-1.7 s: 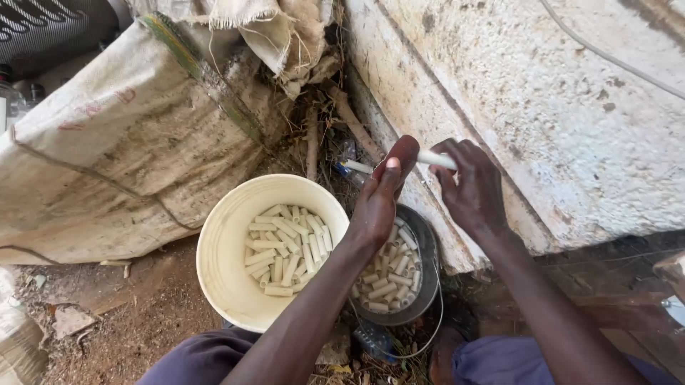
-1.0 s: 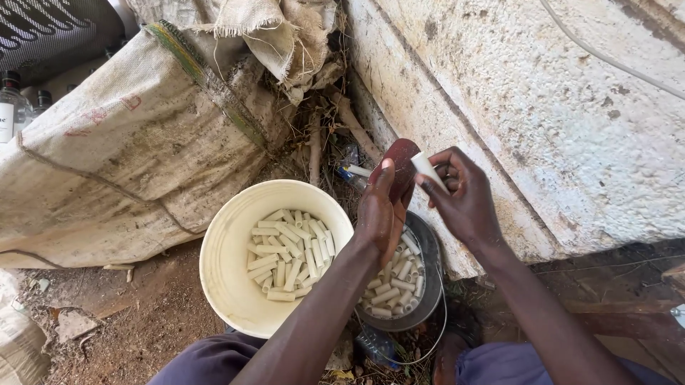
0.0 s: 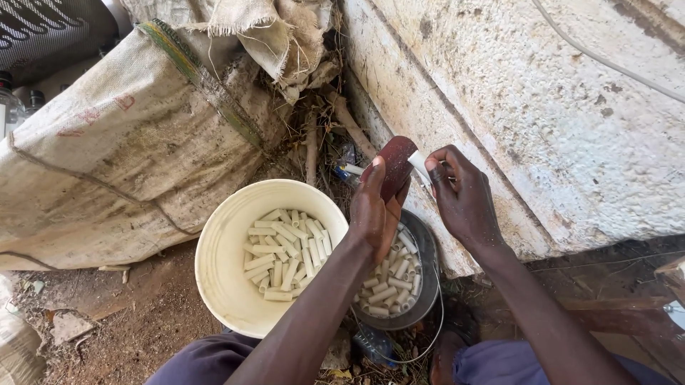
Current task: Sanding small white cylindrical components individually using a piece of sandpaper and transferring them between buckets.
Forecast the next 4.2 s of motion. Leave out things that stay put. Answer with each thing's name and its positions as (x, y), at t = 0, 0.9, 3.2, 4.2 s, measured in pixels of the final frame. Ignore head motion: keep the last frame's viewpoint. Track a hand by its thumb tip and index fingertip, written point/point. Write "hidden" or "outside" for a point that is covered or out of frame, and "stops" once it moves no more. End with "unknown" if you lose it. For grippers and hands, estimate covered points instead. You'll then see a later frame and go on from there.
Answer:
dark red sandpaper piece: (395, 163) (400, 166) hidden (393, 216)
small white tube: (422, 170) (408, 186) hidden (415, 214)
left hand: (360, 171)/(372, 166) (373, 164)/(390, 158) (377, 280)/(360, 274) (401, 220)/(400, 216)
right hand: (431, 157)/(424, 166) (414, 193)/(408, 217) (384, 299)/(389, 301) (419, 229)/(416, 219)

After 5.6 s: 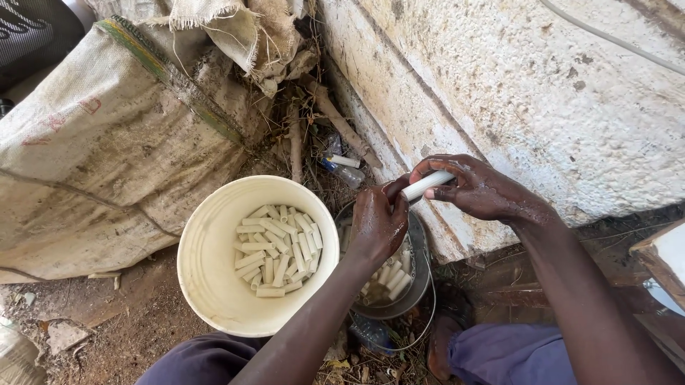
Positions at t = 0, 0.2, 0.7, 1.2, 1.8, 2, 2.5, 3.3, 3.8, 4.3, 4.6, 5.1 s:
dark red sandpaper piece: (396, 187) (393, 179) (384, 177) (372, 172) (351, 148) (350, 149) (354, 155) (357, 149) (360, 143) (360, 147) (368, 150) (390, 161)
small white tube: (427, 185) (429, 181) (446, 159) (428, 169) (420, 167) (412, 165) (419, 170) (422, 175) (417, 175) (417, 181) (430, 165) (425, 149)
left hand: (401, 198)/(415, 191) (401, 188)/(419, 181) (387, 184)/(385, 177) (383, 170)/(366, 163) (376, 157)/(373, 152) (375, 159)/(371, 155) (387, 167)/(382, 168) (387, 165)/(382, 166) (390, 160)/(384, 164) (391, 165)/(386, 169) (392, 167)/(377, 148) (388, 184)/(395, 160)
right hand: (417, 190)/(410, 180) (421, 181)/(418, 181) (436, 159)/(427, 151) (410, 186)/(409, 178) (401, 178)/(411, 168) (414, 169)/(409, 159) (407, 178)/(405, 167) (405, 182)/(408, 165) (412, 173)/(411, 173) (416, 165)/(409, 192) (432, 154)/(421, 165) (408, 150)/(413, 147)

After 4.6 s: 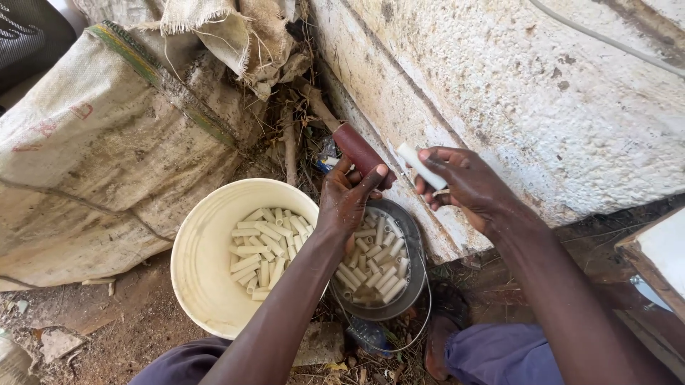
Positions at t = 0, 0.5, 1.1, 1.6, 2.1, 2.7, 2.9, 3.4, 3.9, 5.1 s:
dark red sandpaper piece: (361, 153) (382, 163) (384, 161) (369, 160) (369, 162) (370, 167) (370, 175) (360, 160) (371, 155) (348, 205)
small white tube: (422, 167) (416, 151) (429, 160) (413, 162) (411, 155) (395, 167) (398, 155) (383, 172) (383, 179) hidden
left hand: (384, 170)/(370, 150) (381, 186)/(388, 162) (367, 165)/(370, 154) (376, 171)/(370, 160) (367, 165)/(369, 155) (358, 168)/(371, 159) (357, 167)/(371, 163) (342, 161)/(368, 156) (363, 165)/(384, 158) (359, 201)/(356, 208)
right hand: (424, 155)/(413, 167) (400, 152)/(405, 149) (403, 150)/(406, 157) (389, 165)/(399, 155) (397, 156)/(399, 155) (387, 169)/(384, 170) (387, 158)/(389, 153) (382, 175)/(383, 181) (384, 169)/(381, 200) (364, 259)/(376, 252)

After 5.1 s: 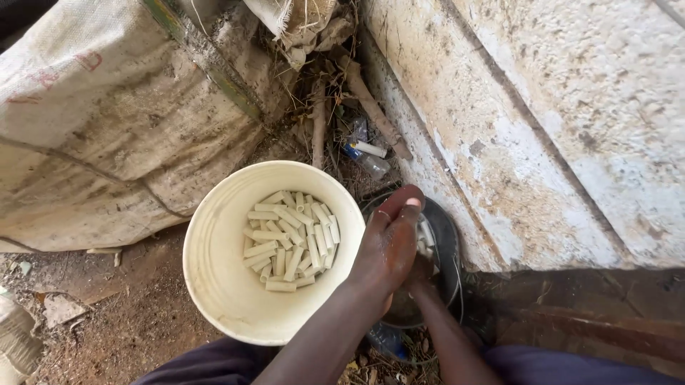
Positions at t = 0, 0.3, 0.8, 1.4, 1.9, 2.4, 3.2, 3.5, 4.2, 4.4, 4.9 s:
dark red sandpaper piece: (400, 200) (400, 201) (395, 172) (421, 227) (396, 172) (421, 171) (449, 175) (438, 173) (442, 163) (437, 165) (438, 172)
small white tube: hidden hidden hidden hidden (402, 231) (456, 165) (498, 157) (481, 169) (500, 160) (496, 163) (491, 165)
left hand: (419, 197)/(405, 204) (425, 202)/(417, 195) (408, 170)/(393, 174) (431, 227)/(431, 222) (404, 168)/(398, 177) (407, 170)/(408, 183) (436, 175)/(452, 178) (430, 170)/(432, 169) (425, 172)/(435, 159) (431, 168)/(440, 157) (437, 170)/(434, 161)
right hand: (386, 257)/(399, 250) (412, 238)/(411, 252) (403, 225)/(397, 218) (395, 244)/(393, 234) (414, 234)/(415, 219) (462, 150)/(457, 155) (480, 162)/(483, 167) (466, 177)/(462, 186) (491, 163)/(490, 156) (487, 167)/(492, 152) (480, 165)/(487, 158)

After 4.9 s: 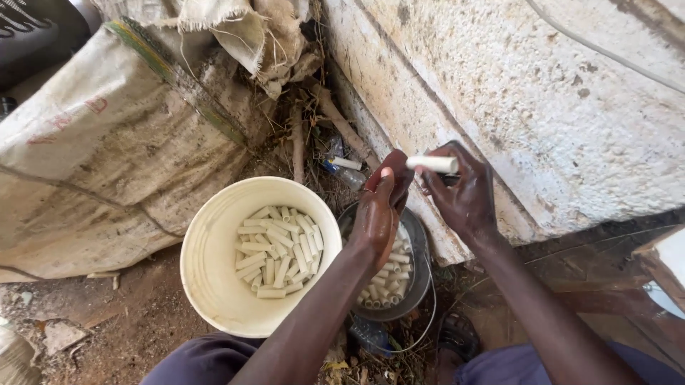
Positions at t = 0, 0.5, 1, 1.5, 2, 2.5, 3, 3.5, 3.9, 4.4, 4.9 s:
dark red sandpaper piece: (393, 172) (381, 165) (384, 174) (382, 178) (380, 176) (381, 177) (372, 172) (374, 168) (375, 164) stops
small white tube: (432, 164) (421, 170) (416, 180) (415, 179) (401, 188) (421, 172) (394, 194) (410, 185) (405, 184) (421, 158) (414, 176)
left hand: (389, 171)/(391, 163) (376, 173)/(382, 163) (369, 175)/(390, 171) (366, 178)/(386, 177) (364, 165)/(385, 167) (365, 176)/(372, 182) (357, 176)/(375, 180) (356, 168)/(378, 161) (361, 169)/(371, 171) (356, 175)/(357, 177) (373, 164)/(375, 154)
right hand: (424, 164)/(429, 159) (412, 170)/(411, 168) (407, 169)/(404, 183) (406, 187)/(414, 184) (392, 187)/(395, 205) (406, 170)/(411, 181) (390, 198)/(398, 194) (389, 184)/(395, 184) (398, 184)/(396, 187) (425, 157)/(425, 170) (418, 155)/(407, 180)

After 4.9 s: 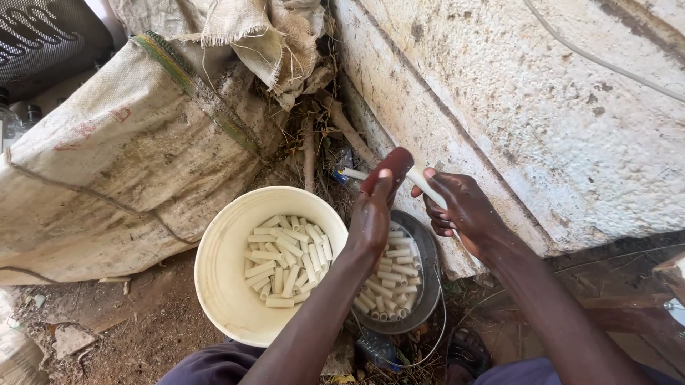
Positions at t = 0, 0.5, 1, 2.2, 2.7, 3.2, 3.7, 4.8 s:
dark red sandpaper piece: (392, 171) (411, 178) (389, 180) (397, 185) (391, 177) (389, 181) (386, 178) (386, 171)
small white tube: (427, 187) (441, 167) (441, 174) (427, 169) (407, 186) (414, 193) (423, 187) (400, 190)
left hand: (387, 175)/(388, 165) (406, 187)/(409, 177) (381, 185)/(378, 182) (384, 182)/(387, 183) (379, 181)/(388, 179) (380, 173)/(387, 174) (369, 175)/(378, 172) (362, 169)/(364, 174)
right hand: (431, 167)/(420, 191) (450, 167)/(442, 184) (445, 158)/(433, 175) (423, 168)/(420, 166) (414, 190)/(406, 205) (411, 211)/(411, 205) (434, 172)/(411, 205) (415, 190)/(405, 203)

